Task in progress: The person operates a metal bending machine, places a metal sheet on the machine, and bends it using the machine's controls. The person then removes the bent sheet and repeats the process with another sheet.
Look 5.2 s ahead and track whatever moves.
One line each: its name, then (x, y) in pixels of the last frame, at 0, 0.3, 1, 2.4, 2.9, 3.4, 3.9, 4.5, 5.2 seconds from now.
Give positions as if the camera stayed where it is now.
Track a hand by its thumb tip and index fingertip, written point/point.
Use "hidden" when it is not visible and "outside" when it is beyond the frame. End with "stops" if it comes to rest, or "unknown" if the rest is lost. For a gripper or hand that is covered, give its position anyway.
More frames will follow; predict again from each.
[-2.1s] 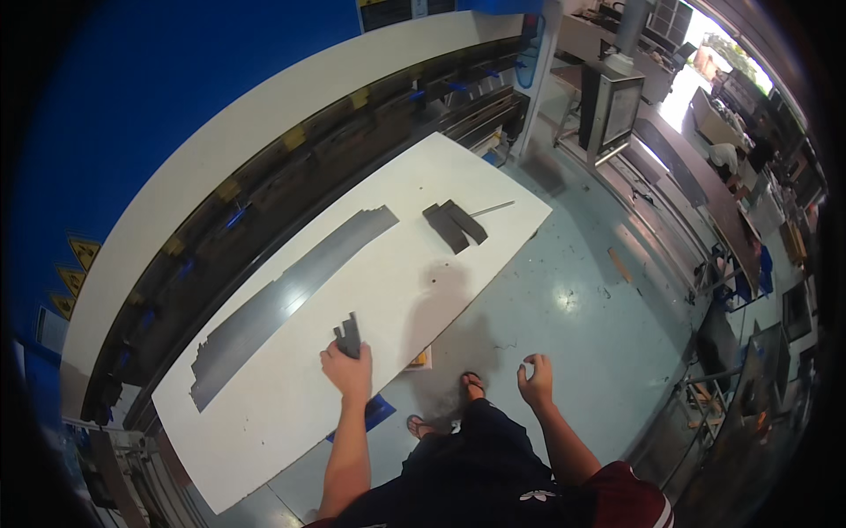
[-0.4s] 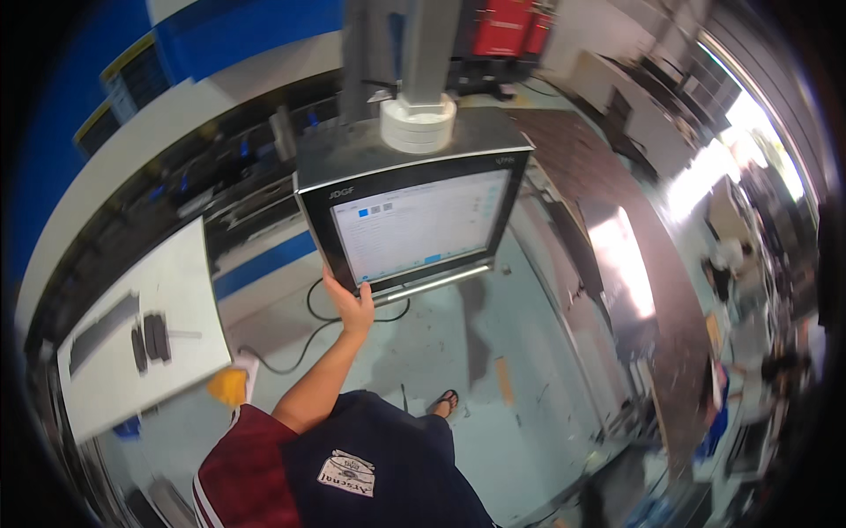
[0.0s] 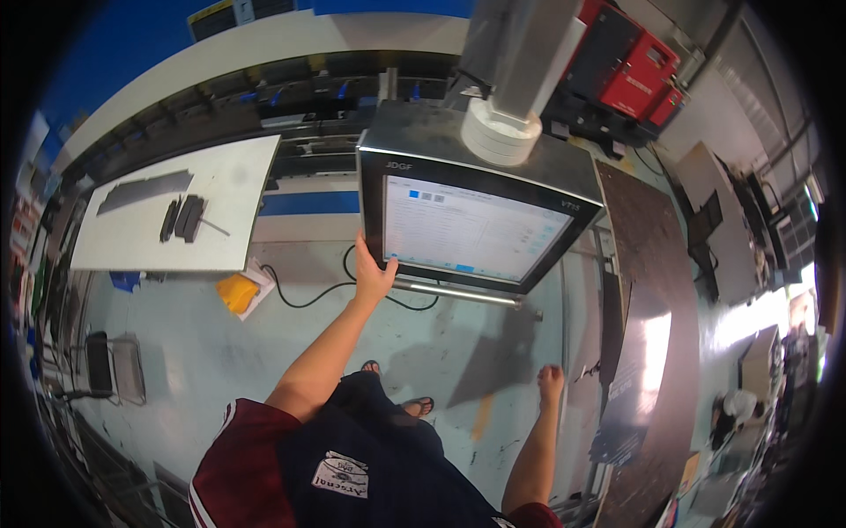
touchscreen control panel: (473, 227) (469, 223) (468, 219) (472, 225) (369, 208) stops
left hand: (392, 258)/(360, 228) (389, 265)/(366, 231) (298, 404)/(299, 418) (303, 378)/(308, 387) (304, 401)/(312, 409) (303, 442)/(319, 450) (261, 432)/(273, 432) (203, 432)/(218, 438) (159, 396)/(171, 400)
right hand: (545, 365)/(545, 366) (516, 280)/(551, 264) (469, 290)/(527, 295) (513, 284)/(538, 290) (403, 309)/(434, 282) (433, 298)/(447, 274) (357, 277)/(378, 271) (159, 253)/(159, 239) (166, 256)/(165, 243)

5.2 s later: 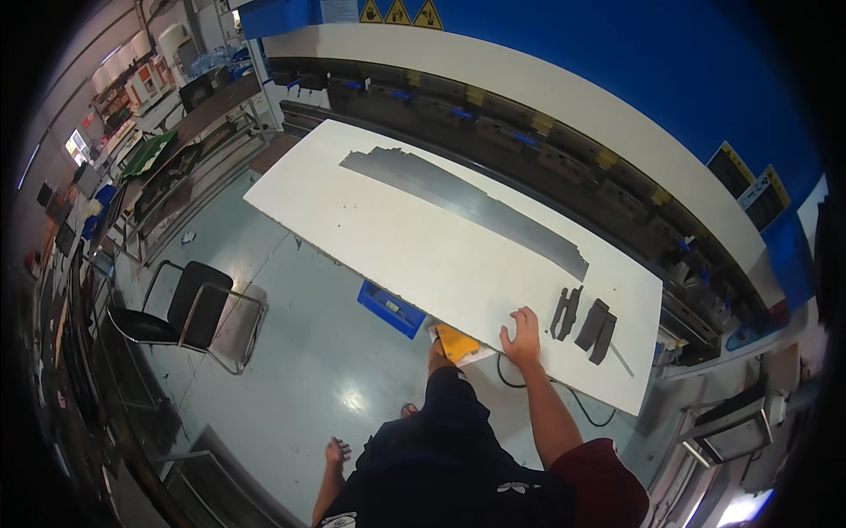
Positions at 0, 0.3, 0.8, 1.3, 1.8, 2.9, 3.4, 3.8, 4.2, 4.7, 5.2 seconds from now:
narrow notched metal strip: (469, 201) (469, 201) (469, 201) (469, 201) (469, 201) (412, 239) (390, 231) stops
bunch of narrow dark punch segments: (566, 313) (566, 313) (566, 313) (566, 313) (566, 313) (566, 313) (580, 316) stops
left hand: (332, 433)/(342, 439) (351, 441)/(360, 450) (330, 422)/(340, 427) (351, 456)/(362, 465) (334, 425)/(344, 430) (298, 330)/(304, 341) (286, 341)/(292, 354) (305, 318)/(311, 321) (300, 266)/(309, 272) (431, 163)/(428, 160) (459, 174)/(448, 162)
right hand: (504, 329)/(513, 315) (506, 330)/(514, 316) (507, 328)/(516, 314) (508, 329)/(517, 316) (495, 301)/(508, 288) (406, 239)/(429, 223) (569, 325)/(595, 320) (537, 250)/(552, 240) (489, 173)/(512, 176) (544, 202)/(567, 208) (554, 260)/(574, 260)

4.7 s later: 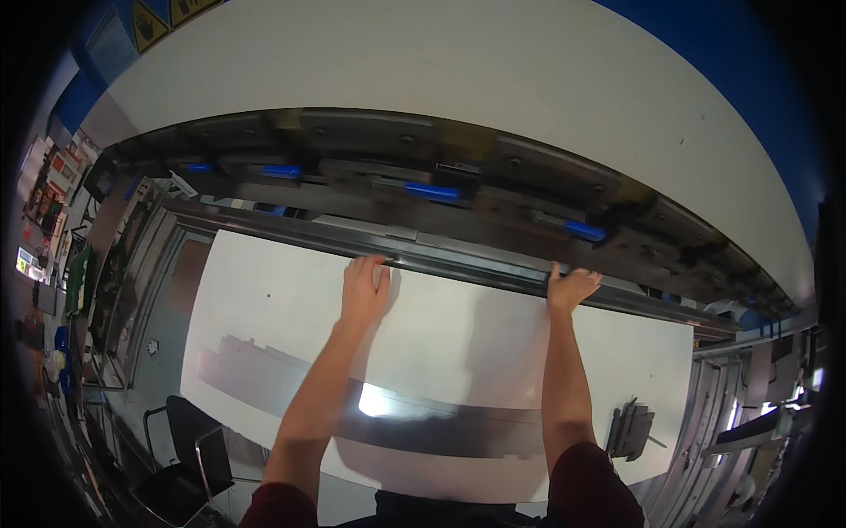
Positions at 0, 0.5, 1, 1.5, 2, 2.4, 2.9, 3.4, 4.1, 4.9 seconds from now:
left hand: (389, 271)/(381, 262) (431, 256)/(407, 232) (431, 391)/(412, 359) unknown
right hand: (555, 264)/(586, 264) (580, 348)/(603, 339) (573, 310)/(592, 301) (335, 436)/(335, 414) outside outside outside outside outside (706, 503)/(709, 497)

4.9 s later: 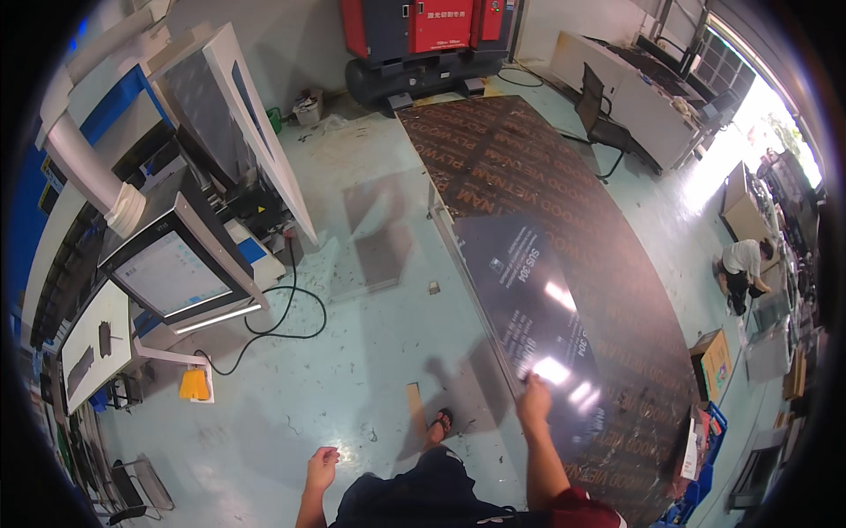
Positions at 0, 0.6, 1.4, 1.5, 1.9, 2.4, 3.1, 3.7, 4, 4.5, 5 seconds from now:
large stainless steel sheet: (531, 323) (421, 450) (137, 498) (126, 498) (95, 459) (73, 370) (82, 344) stops
bunch of narrow dark punch segments: (102, 341) (102, 341) (102, 341) (102, 341) (102, 341) (102, 341) (102, 341) (113, 335) (120, 331) (110, 334) (110, 334)
left hand: (333, 453)/(334, 450) (313, 496)/(315, 493) outside outside (157, 527)/(153, 518) (83, 416)/(86, 415) (83, 373)/(88, 383) (102, 362)/(98, 349) (102, 359)/(98, 347) (96, 363)/(92, 356) (94, 366)/(90, 358)
right hand: (526, 388)/(529, 374) outside/(551, 527) (113, 448)/(114, 443) (103, 452)/(104, 445) (80, 426)/(81, 416) (76, 319)/(81, 312) (98, 309)/(98, 301) (122, 336)/(123, 325) (128, 328)/(129, 318) (108, 361)/(108, 346) (111, 355)/(110, 341)

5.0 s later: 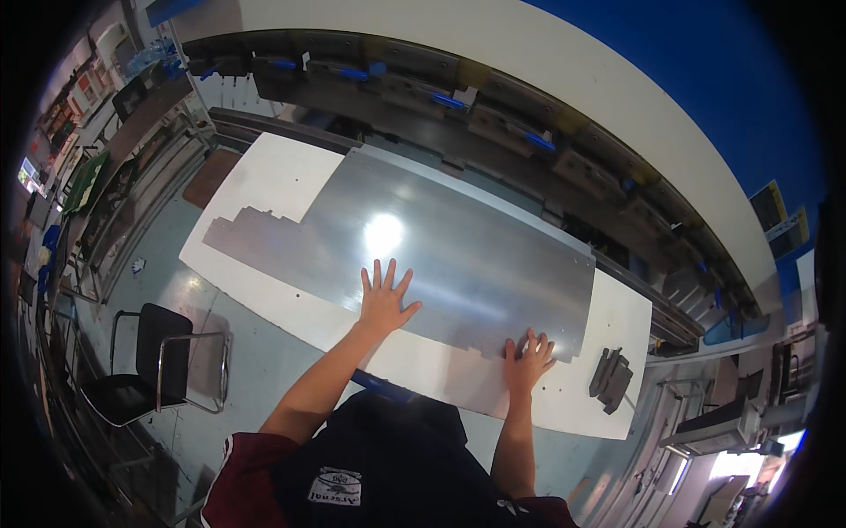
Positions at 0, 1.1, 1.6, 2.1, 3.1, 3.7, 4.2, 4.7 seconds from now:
large stainless steel sheet: (447, 253) (450, 264) (452, 260) (462, 248) (491, 217) (500, 202) (497, 208) (457, 265)

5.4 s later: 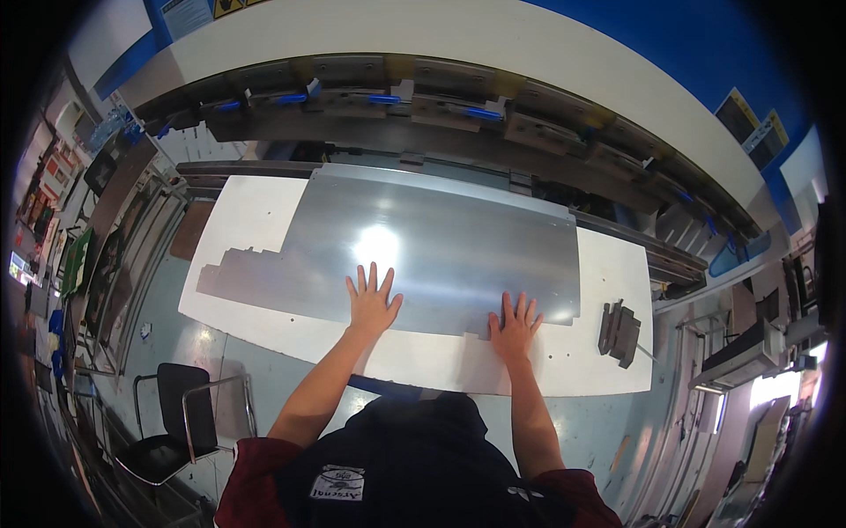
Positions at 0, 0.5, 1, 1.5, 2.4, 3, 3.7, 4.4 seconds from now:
large stainless steel sheet: (434, 253) (427, 251) (424, 250) (433, 253) (435, 257) (429, 250) (434, 199) (413, 159)

